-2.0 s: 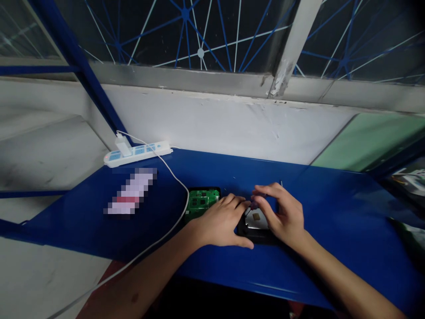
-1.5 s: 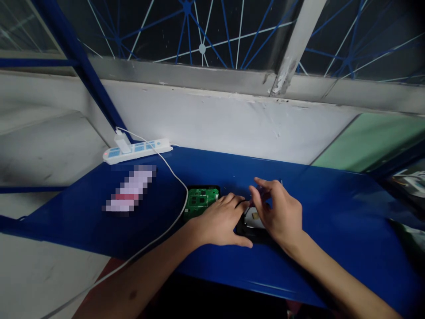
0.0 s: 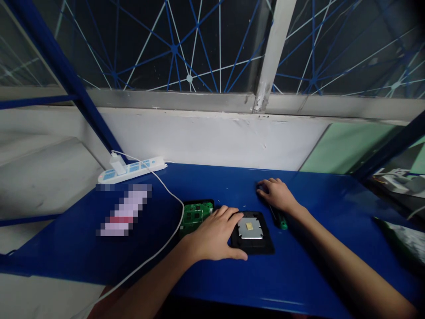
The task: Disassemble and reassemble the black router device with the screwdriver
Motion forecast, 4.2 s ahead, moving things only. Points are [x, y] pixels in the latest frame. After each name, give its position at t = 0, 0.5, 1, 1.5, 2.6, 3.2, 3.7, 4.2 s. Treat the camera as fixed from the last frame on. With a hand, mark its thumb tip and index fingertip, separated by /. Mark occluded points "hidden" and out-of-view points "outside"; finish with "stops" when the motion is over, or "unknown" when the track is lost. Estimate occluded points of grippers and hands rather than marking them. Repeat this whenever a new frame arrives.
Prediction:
green circuit board: [196, 218] [196, 218] [196, 218] [196, 218] [245, 235] [243, 230] stops
black router case tray: [197, 220] [197, 220] [197, 220] [197, 220] [246, 236] [244, 232] stops
small screwdriver with clear blue and red handle: [260, 188] [267, 195] stops
left hand: [249, 264]/[246, 216] [257, 271]/[253, 222] [276, 274]/[273, 223] [239, 246]/[236, 205] [248, 271]/[244, 212] [237, 266]/[236, 208] stops
right hand: [258, 189]/[257, 185] [287, 186]/[285, 183] [287, 186]/[283, 184] [286, 185]/[282, 185] [284, 187]/[281, 186] [279, 196]/[278, 187] [264, 268]/[255, 227] [262, 269]/[254, 230]

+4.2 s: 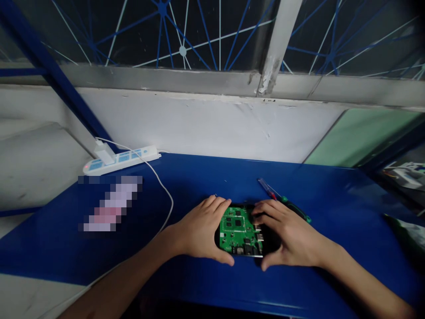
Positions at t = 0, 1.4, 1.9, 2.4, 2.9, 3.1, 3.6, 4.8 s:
green circuit board: [240, 231] [241, 231] [242, 229] [244, 224] [245, 218] [246, 215] [248, 214] [253, 214]
black router case tray: [240, 232] [241, 234] [242, 233] [242, 238] [246, 244] stops
left hand: [234, 270]/[234, 203] [232, 267]/[235, 206] [230, 269]/[232, 196] [230, 265]/[233, 188] [230, 240]/[238, 189] [234, 238]/[238, 191] [235, 235]/[238, 190] [238, 236]/[246, 194]
right hand: [261, 270]/[253, 227] [265, 245]/[250, 216] [265, 239]/[254, 206] [266, 237]/[263, 200] [267, 231]/[264, 196] [263, 240]/[265, 193] [259, 237]/[262, 192] [256, 234]/[261, 191]

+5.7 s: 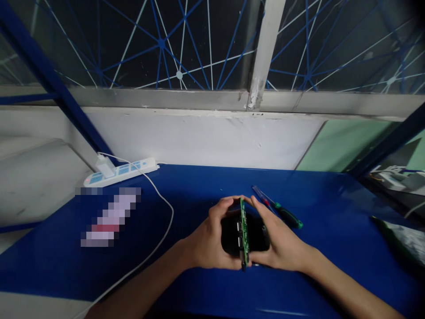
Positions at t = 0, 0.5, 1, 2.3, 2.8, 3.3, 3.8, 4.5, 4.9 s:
green circuit board: [244, 232] [243, 210] [241, 218] [240, 219] [239, 224] [239, 225] [241, 224] [241, 218] [240, 219]
left hand: [248, 269]/[230, 202] [235, 231]/[224, 187] [232, 239]/[234, 196] [233, 242]/[235, 198] [238, 248]/[245, 205] [242, 248]/[242, 204] [245, 260]/[231, 198] [233, 240]/[237, 197] [234, 241]/[237, 198]
right hand: [246, 258]/[252, 198] [253, 233]/[261, 187] [253, 239]/[258, 191] [252, 239]/[256, 193] [248, 245]/[251, 200] [247, 257]/[262, 199] [245, 254]/[256, 196] [251, 240]/[258, 192] [252, 241]/[258, 192]

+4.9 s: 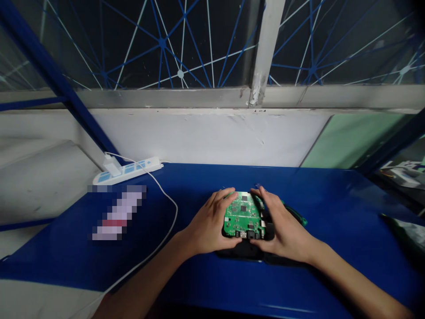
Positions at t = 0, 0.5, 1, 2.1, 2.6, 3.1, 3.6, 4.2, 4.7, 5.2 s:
green circuit board: [243, 215] [241, 213] [239, 218] [237, 230] [239, 234] [238, 235] [239, 236] [235, 236] [201, 233] [201, 230]
black router case tray: [239, 248] [239, 248] [239, 248] [236, 239] [238, 237] [238, 237] [239, 237] [236, 237] [201, 234] [201, 231]
left hand: [237, 237]/[240, 195] [236, 233]/[235, 194] [235, 240]/[237, 198] [229, 268]/[219, 199] [228, 268]/[227, 206] [229, 269]/[229, 209] [229, 269]/[228, 227] [223, 266]/[225, 228] [190, 265]/[196, 224] [285, 284]/[272, 220]
right hand: [255, 237]/[261, 188] [260, 231]/[260, 189] [264, 229]/[257, 192] [261, 240]/[255, 196] [262, 242]/[250, 200] [260, 235]/[247, 204] [258, 235]/[246, 206] [265, 214]/[258, 190] [268, 206]/[264, 185] [271, 198]/[269, 181]

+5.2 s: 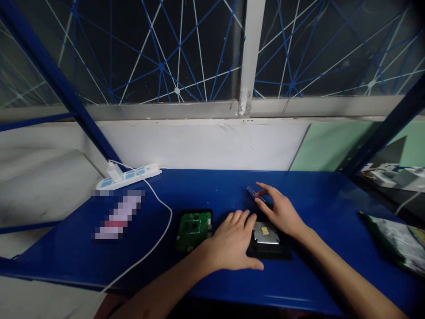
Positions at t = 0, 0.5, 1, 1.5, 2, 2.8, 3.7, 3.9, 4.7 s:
green circuit board: [194, 230] [194, 230] [197, 232] [200, 233] [209, 244] stops
black router case tray: [194, 231] [194, 231] [197, 233] [200, 234] [210, 247] stops
black router cover with metal plate and label: [268, 237] [253, 233] [235, 220] [240, 210] [237, 213] [234, 215] [237, 218] [232, 218] [230, 211]
left hand: [267, 276]/[259, 219] [244, 265]/[247, 218] [224, 249]/[230, 201] [203, 268]/[210, 207] [228, 245]/[226, 188] [227, 239]/[229, 195] [236, 236]/[246, 202] [238, 244]/[235, 192] [231, 244]/[222, 188]
right hand: [257, 199]/[256, 183] [250, 224]/[243, 197] [246, 249]/[242, 194] [250, 234]/[251, 183] [248, 238]/[249, 185] [244, 240]/[246, 189] [239, 243]/[247, 194] [235, 251]/[248, 189] [235, 239]/[243, 186]

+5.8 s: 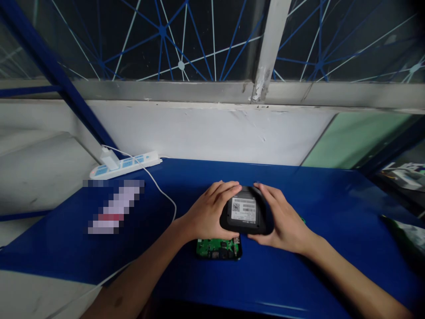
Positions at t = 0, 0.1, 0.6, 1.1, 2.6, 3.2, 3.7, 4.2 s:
black router case tray: [219, 248] [219, 248] [219, 248] [219, 248] [223, 261] [237, 261] stops
black router cover with metal plate and label: [244, 211] [244, 211] [243, 208] [240, 211] [226, 237] [238, 237] stops
left hand: [237, 233]/[242, 188] [237, 233]/[242, 188] [236, 232]/[241, 189] [235, 238]/[242, 191] [218, 280]/[221, 219] [234, 274]/[234, 217] [236, 275]/[235, 220] [234, 275]/[234, 221]
right hand: [251, 236]/[259, 186] [251, 235]/[260, 185] [250, 233]/[260, 183] [249, 240]/[256, 184] [240, 280]/[231, 208] [255, 276]/[245, 212] [252, 276]/[244, 212] [252, 279]/[246, 211]

